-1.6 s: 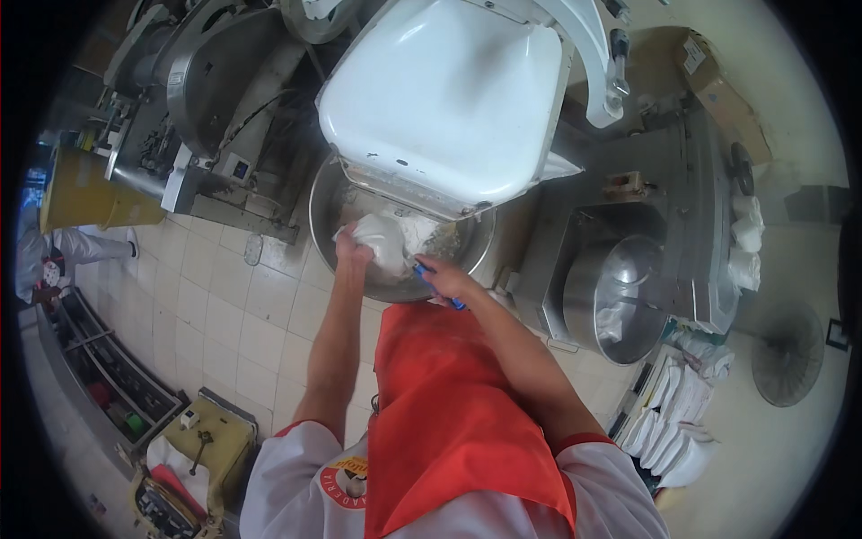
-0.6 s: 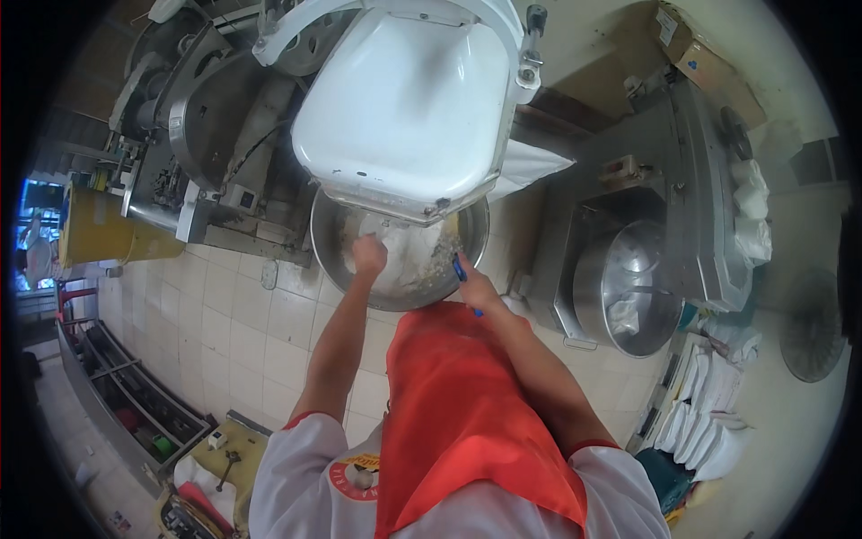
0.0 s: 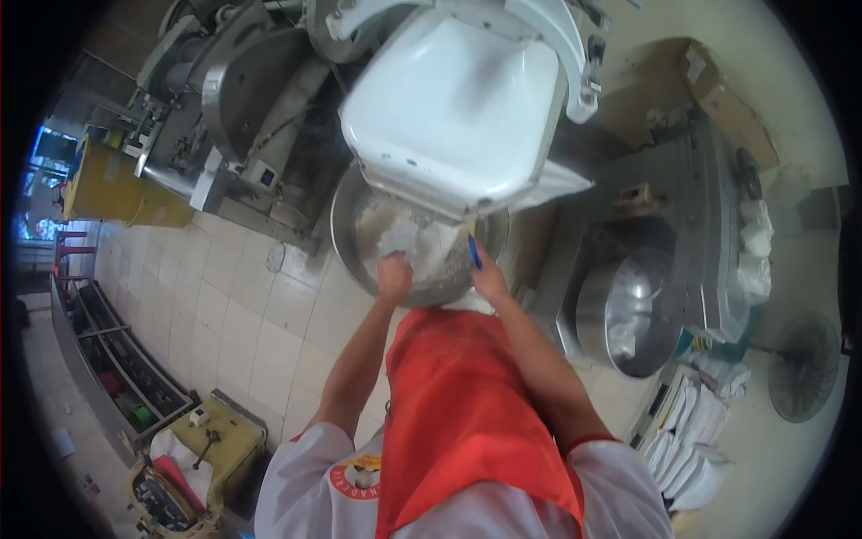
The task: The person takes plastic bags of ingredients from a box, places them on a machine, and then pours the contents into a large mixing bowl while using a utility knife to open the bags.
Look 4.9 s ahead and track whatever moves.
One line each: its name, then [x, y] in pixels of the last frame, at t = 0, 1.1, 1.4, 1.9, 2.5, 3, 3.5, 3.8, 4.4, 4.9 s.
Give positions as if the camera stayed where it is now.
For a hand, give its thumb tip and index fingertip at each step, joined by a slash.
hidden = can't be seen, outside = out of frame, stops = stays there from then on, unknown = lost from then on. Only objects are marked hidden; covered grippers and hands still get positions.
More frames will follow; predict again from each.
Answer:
blue utility knife: [474, 252] [495, 250] [470, 271] [512, 244] [491, 248] [576, 327] [605, 433] [558, 477] [621, 435] [568, 308]
plastic bag of white powder: [400, 243] [422, 253] [423, 253] [429, 260] [420, 246] [566, 265] [622, 311] [622, 304] stops
small plastic bag of white powder: [621, 340] [621, 340] [621, 340] [621, 340] [621, 340] [621, 340] [621, 340] [621, 340] [663, 359] [482, 277]
left hand: [403, 264]/[405, 259] [390, 259]/[397, 252] [389, 254]/[395, 252] [441, 302]/[442, 301] [429, 288]/[432, 287] [550, 298]/[544, 296] [625, 346]/[635, 336] [621, 318]/[624, 315] [647, 354]/[648, 352] [466, 275]/[469, 274]
right hand: [475, 269]/[476, 236] [486, 274]/[501, 245] [481, 284]/[484, 256] [502, 261]/[521, 238] [494, 271]/[501, 244] [565, 342]/[583, 325] [593, 437]/[605, 437] [550, 478]/[557, 479] [609, 441]/[624, 437] [572, 331]/[577, 301]

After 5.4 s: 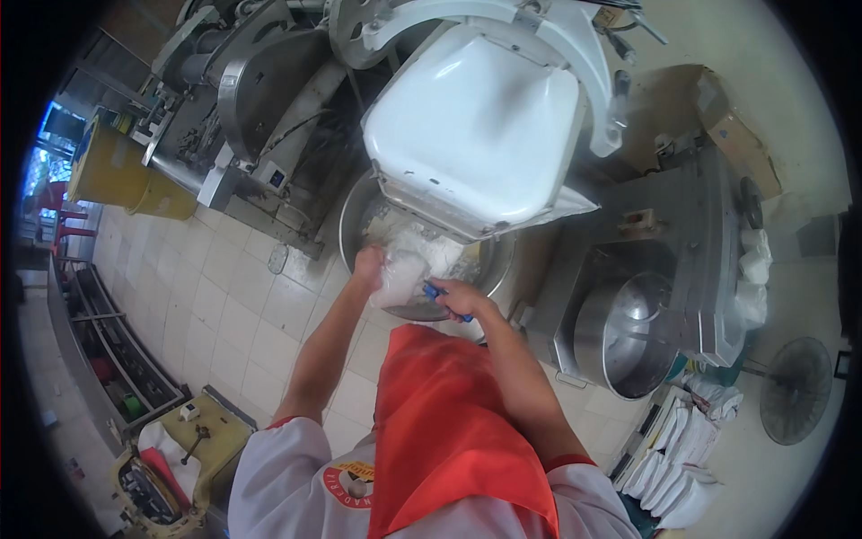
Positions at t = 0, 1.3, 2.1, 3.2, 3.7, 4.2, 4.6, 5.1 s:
blue utility knife: [434, 291] [474, 296] [477, 278] [507, 290] [496, 282] [488, 289] [484, 276] [487, 287]
small plastic bag of white powder: [397, 276] [409, 244] hidden [438, 271] [431, 271] [420, 265] [419, 266] [426, 265]
left hand: [381, 254]/[388, 251] [400, 257]/[401, 254] unknown
right hand: [441, 303]/[430, 284] [475, 310]/[480, 286] [471, 292]/[482, 271] [504, 307]/[518, 281] [488, 298]/[506, 274] [480, 305]/[495, 278] [476, 296]/[490, 270] [481, 309]/[487, 287]

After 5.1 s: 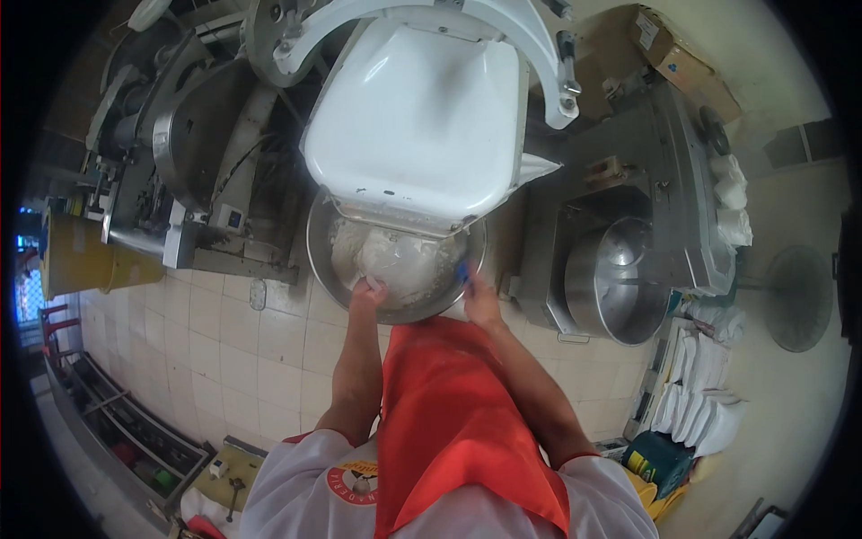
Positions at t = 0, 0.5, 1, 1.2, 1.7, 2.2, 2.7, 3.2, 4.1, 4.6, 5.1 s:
blue utility knife: [463, 272] [442, 295] [463, 288] [462, 286] [542, 310] [615, 379] [621, 352] [601, 322] [439, 266] [427, 279] [447, 283]
small plastic bag of white powder: [397, 264] [390, 273] [404, 270] [403, 270] [494, 271] [608, 284] [608, 284] [608, 284] hidden hidden hidden
plastic bag of white powder: [733, 226] [733, 226] [733, 226] [733, 226] [733, 226] [733, 226] [734, 229] [538, 301] [384, 294] [388, 279] [381, 260]
left hand: [367, 273]/[363, 273] [362, 281]/[356, 288] [369, 283]/[366, 286] [370, 283]/[370, 286] [474, 262]/[475, 262] [683, 276]/[689, 261] [728, 228]/[726, 226] [518, 268]/[519, 268] [376, 284]/[378, 280] [379, 267]/[382, 263] [366, 263]/[368, 259]
right hand: [463, 295]/[463, 272] [465, 285]/[467, 260] [460, 290]/[464, 274] [460, 295]/[459, 278] [543, 314]/[547, 300] [614, 383]/[617, 379] [621, 359]/[625, 352] [603, 332]/[603, 316] [456, 269]/[437, 253] [436, 289]/[420, 274] [453, 295]/[444, 276]

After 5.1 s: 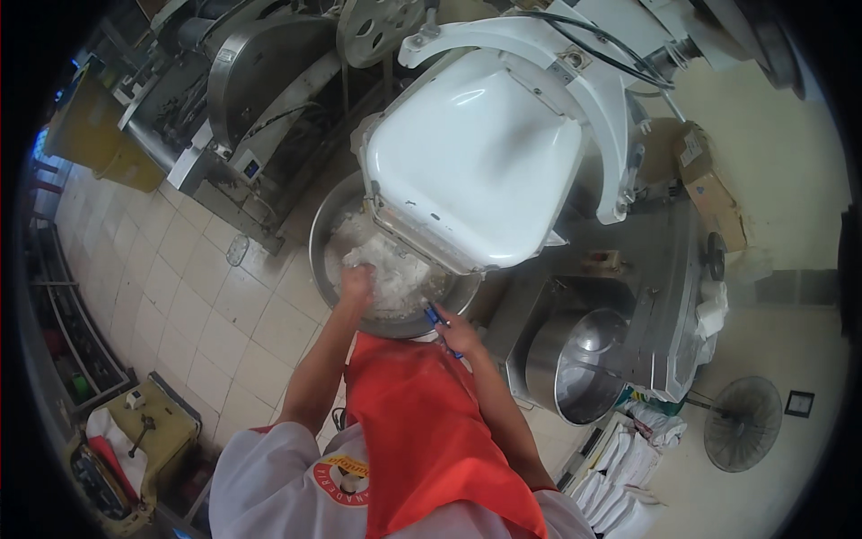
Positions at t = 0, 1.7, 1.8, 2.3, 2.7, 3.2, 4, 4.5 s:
blue utility knife: [434, 314] [479, 287] [442, 290] [444, 292] [430, 285] [463, 276] [444, 279] [487, 270]
plastic bag of white powder: [381, 268] [377, 279] [387, 280] [411, 273] [397, 268] [410, 256] [403, 260] [412, 260]
left hand: [365, 265]/[368, 261] [383, 315]/[385, 312] [391, 322]/[391, 319] [398, 314]/[400, 310] [399, 311]/[398, 306] [407, 303]/[406, 299] [406, 309]/[406, 304] [406, 312]/[407, 308]
right hand: [435, 327]/[432, 306] [461, 303]/[484, 281] [444, 309]/[463, 283] [443, 305]/[450, 277] [433, 300]/[432, 271] [464, 290]/[467, 267] [451, 292]/[447, 267] [469, 281]/[466, 269]

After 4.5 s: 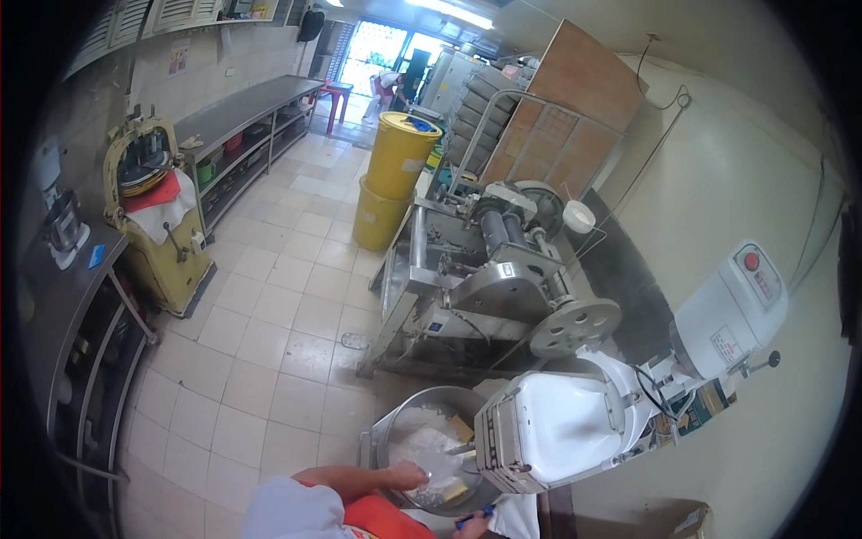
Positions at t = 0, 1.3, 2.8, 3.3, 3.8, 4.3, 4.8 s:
blue utility knife: [481, 515] [459, 510] outside outside [449, 527] [415, 473] [442, 501]
plastic bag of white powder: [439, 472] [393, 478] outside outside hidden hidden hidden
plastic bag of white powder: outside outside hidden outside [417, 453] [420, 444] [436, 434]
left hand: [415, 481]/[417, 481] [391, 432]/[395, 436] outside outside [422, 440]/[419, 444] [410, 419]/[423, 424] [429, 423]/[430, 423]
right hand: [464, 509]/[469, 503] [446, 515]/[452, 509] outside outside outside/[457, 526] [411, 484]/[420, 470] [434, 508]/[450, 502]

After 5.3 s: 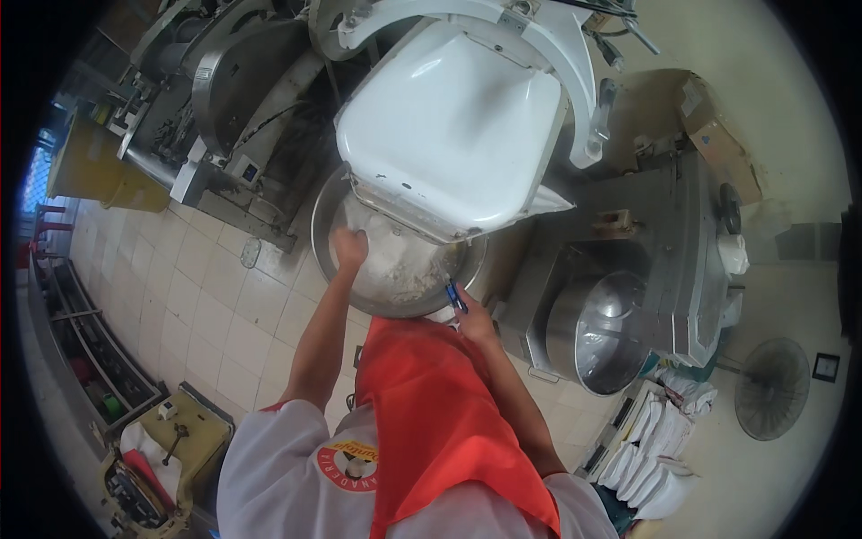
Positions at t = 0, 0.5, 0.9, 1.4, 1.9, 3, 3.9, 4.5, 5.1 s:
blue utility knife: [453, 294] [476, 272] [448, 272] [446, 277] [457, 280] [494, 260] [523, 252] [436, 290] [493, 276]
plastic bag of white powder: [377, 239] [382, 258] [403, 261] [402, 262] [405, 259] [388, 258] [396, 253] [400, 258] [405, 257]
left hand: [358, 232]/[354, 234] [383, 290]/[384, 288] [399, 294]/[401, 293] [399, 298]/[400, 295] [398, 281]/[396, 282] [365, 257]/[370, 255] [371, 250]/[373, 250] [374, 253]/[379, 253] [379, 263]/[382, 259]
right hand: [459, 310]/[459, 283] [462, 293]/[477, 270] [443, 288]/[461, 266] [441, 293]/[453, 270] [452, 297]/[467, 277] [479, 282]/[503, 262] [500, 276]/[521, 255] [440, 312]/[444, 285] [478, 291]/[495, 275]

